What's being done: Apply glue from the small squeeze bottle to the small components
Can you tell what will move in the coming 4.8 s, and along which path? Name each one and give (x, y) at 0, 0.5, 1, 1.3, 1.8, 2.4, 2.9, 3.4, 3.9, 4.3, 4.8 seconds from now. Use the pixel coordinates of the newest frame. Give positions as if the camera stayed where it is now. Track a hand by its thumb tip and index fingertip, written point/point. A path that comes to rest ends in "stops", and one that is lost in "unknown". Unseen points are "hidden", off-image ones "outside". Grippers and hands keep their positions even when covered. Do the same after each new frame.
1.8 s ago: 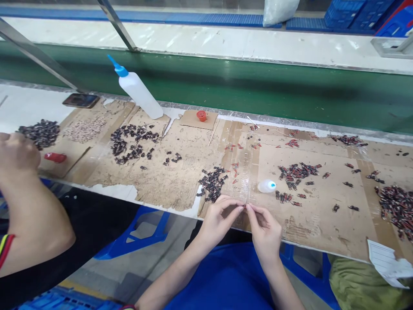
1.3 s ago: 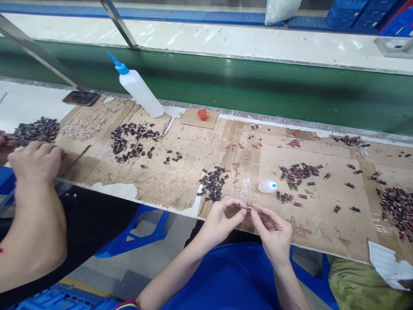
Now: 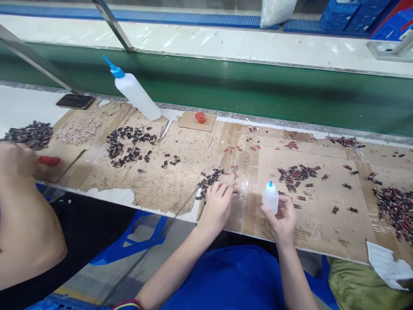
small glue squeeze bottle with blue tip: (270, 199) (276, 200) (269, 203) (267, 202) (267, 203) (274, 198) (262, 193) stops
small black and red component: (236, 193) (243, 202) (242, 202) (241, 202) (242, 203) (241, 204) (241, 204) (249, 208) (246, 207) (245, 211) (247, 212)
left hand: (233, 192)/(237, 193) (236, 204)/(242, 198) (236, 204)/(240, 196) (236, 204)/(240, 196) (236, 204)/(240, 197) (235, 202)/(240, 198) (232, 184)/(235, 187) (243, 208)/(246, 204) (239, 205)/(244, 207) (242, 211)/(245, 212) (246, 215)/(246, 214)
right hand: (261, 204)/(270, 200) (277, 199)/(272, 196) (262, 199)/(261, 203) (261, 199)/(260, 202) (261, 199)/(260, 201) (266, 199)/(277, 196) (259, 208)/(281, 204) (254, 210)/(252, 209) (250, 211)/(249, 210) (248, 213)/(246, 214) (250, 216)/(248, 216)

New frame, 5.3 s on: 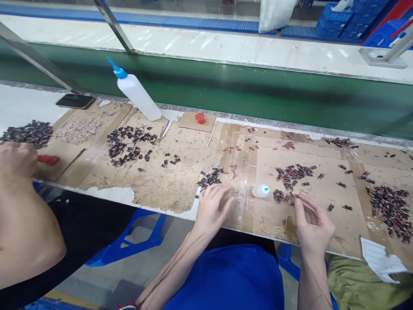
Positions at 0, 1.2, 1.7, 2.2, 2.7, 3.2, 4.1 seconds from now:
small glue squeeze bottle with blue tip: (260, 191) (269, 200) (266, 199) (266, 198) (279, 196) (267, 187) (260, 182)
left hand: (232, 198)/(234, 189) (236, 199)/(239, 198) (236, 198)/(239, 198) (237, 197)/(238, 198) (236, 199)/(239, 199) (224, 172)/(229, 175) (242, 202)/(245, 198)
right hand: (293, 202)/(295, 199) (265, 197)/(267, 202) (261, 195)/(262, 198) (261, 195)/(262, 199) (271, 196)/(277, 196) (256, 189)/(271, 181) (256, 205)/(254, 204)

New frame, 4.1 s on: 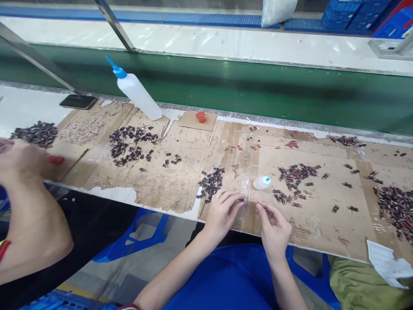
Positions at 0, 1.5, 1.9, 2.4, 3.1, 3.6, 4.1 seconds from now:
small glue squeeze bottle with blue tip: (262, 183) (262, 183) (262, 183) (262, 183) (278, 202) (266, 198) (265, 197)
small black and red component: (244, 199) (249, 206) (251, 211) hidden hidden hidden hidden
left hand: (243, 203)/(246, 199) (245, 210)/(250, 208) (250, 213)/(251, 208) (220, 185)/(223, 187) (236, 199)/(242, 197) (235, 198)/(239, 196) (235, 198)/(238, 198)
right hand: (257, 206)/(255, 204) (251, 211)/(250, 210) (254, 213)/(254, 211) (274, 193)/(285, 184) (274, 201)/(275, 196) (261, 194)/(261, 200) (261, 192)/(260, 196)

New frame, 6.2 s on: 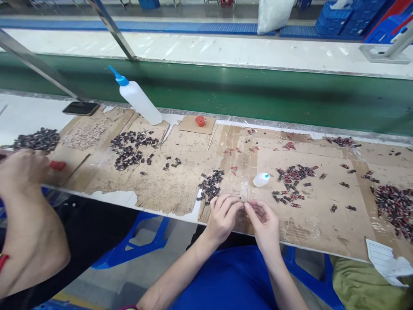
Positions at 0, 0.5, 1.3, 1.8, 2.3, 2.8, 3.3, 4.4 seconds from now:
small glue squeeze bottle with blue tip: (261, 179) (261, 179) (261, 179) (261, 179) (261, 179) (263, 180) (284, 196) (263, 200)
small black and red component: (243, 203) (240, 199) (241, 202) (244, 207) (260, 200) hidden hidden hidden
left hand: (239, 204)/(243, 206) (235, 198)/(239, 198) (236, 204)/(241, 205) (240, 209)/(244, 209) (252, 205)/(254, 196) (222, 171)/(225, 172) (222, 173)/(223, 177) (233, 200)/(237, 198)
right hand: (245, 204)/(247, 204) (250, 200)/(251, 200) (242, 206)/(241, 206) (245, 211)/(244, 210) (267, 202)/(265, 201) (255, 182)/(264, 172) (286, 198)/(273, 188) (258, 195)/(257, 201)

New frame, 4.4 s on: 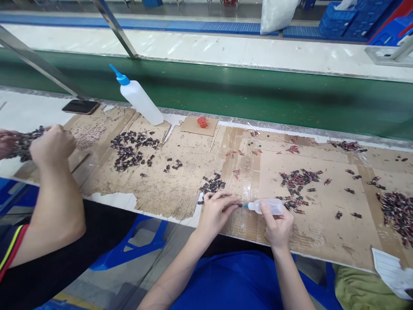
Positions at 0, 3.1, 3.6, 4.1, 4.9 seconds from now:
small glue squeeze bottle with blue tip: (267, 207) (264, 196) stops
left hand: (234, 205)/(239, 203) (222, 171)/(225, 169) (230, 171)/(232, 170) (230, 177)/(234, 179) (233, 202)/(237, 203)

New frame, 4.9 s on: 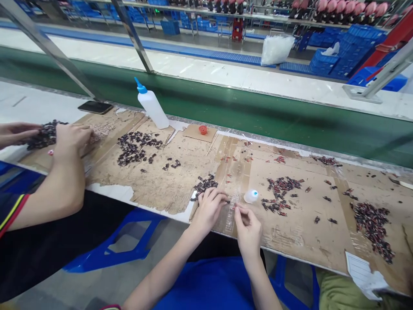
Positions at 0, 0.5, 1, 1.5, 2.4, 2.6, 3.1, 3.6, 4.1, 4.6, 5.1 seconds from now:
small glue squeeze bottle with blue tip: (251, 196) (251, 196) (251, 196) (251, 196) (251, 196) (252, 202) (271, 207) (263, 207) (256, 207) stops
left hand: (223, 201)/(227, 203) (223, 206)/(229, 209) (225, 208)/(229, 210) (225, 210)/(228, 210) (216, 183)/(217, 188) (222, 187)/(224, 190) (230, 204)/(232, 203) (228, 201)/(232, 202) stops
right hand: (236, 209)/(233, 212) (231, 208)/(229, 212) (231, 209)/(228, 210) (233, 211)/(227, 211) (245, 201)/(255, 190) (243, 201)/(249, 197) (264, 206)/(264, 203) (258, 201)/(257, 206) (250, 199)/(251, 204) (252, 199)/(252, 203) (255, 200)/(256, 204)

